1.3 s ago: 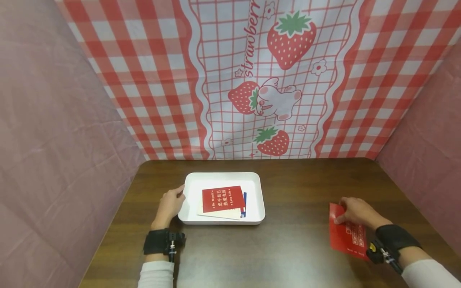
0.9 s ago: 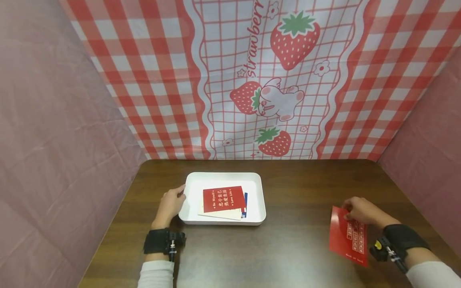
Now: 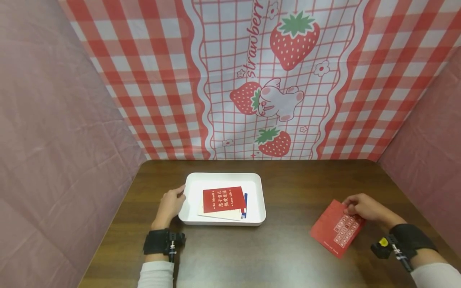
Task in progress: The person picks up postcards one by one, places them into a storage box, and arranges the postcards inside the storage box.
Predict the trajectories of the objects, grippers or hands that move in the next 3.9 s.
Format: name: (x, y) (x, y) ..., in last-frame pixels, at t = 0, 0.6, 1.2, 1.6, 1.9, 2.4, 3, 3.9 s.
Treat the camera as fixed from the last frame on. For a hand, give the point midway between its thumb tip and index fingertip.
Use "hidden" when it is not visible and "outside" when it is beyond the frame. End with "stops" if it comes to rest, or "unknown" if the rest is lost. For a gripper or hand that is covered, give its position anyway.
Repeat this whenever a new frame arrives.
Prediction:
red postcard with rows of boxed white characters: (338, 229) (331, 220) (328, 216) (326, 210) (322, 204) (315, 198) (306, 192) (292, 187)
right hand: (347, 209) (343, 204) (342, 198) (341, 195) (338, 191) (334, 186) (325, 182) (312, 176)

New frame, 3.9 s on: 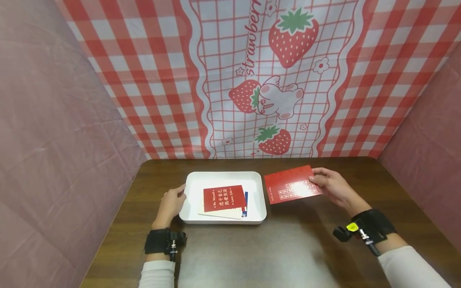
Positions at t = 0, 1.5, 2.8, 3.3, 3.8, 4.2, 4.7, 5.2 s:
red postcard with rows of boxed white characters: (292, 185) (266, 190) (236, 193) (229, 195) (225, 199) (223, 200) stops
right hand: (313, 174) (284, 179) (257, 184) (250, 188) (245, 191) (245, 195) (246, 195) (251, 193)

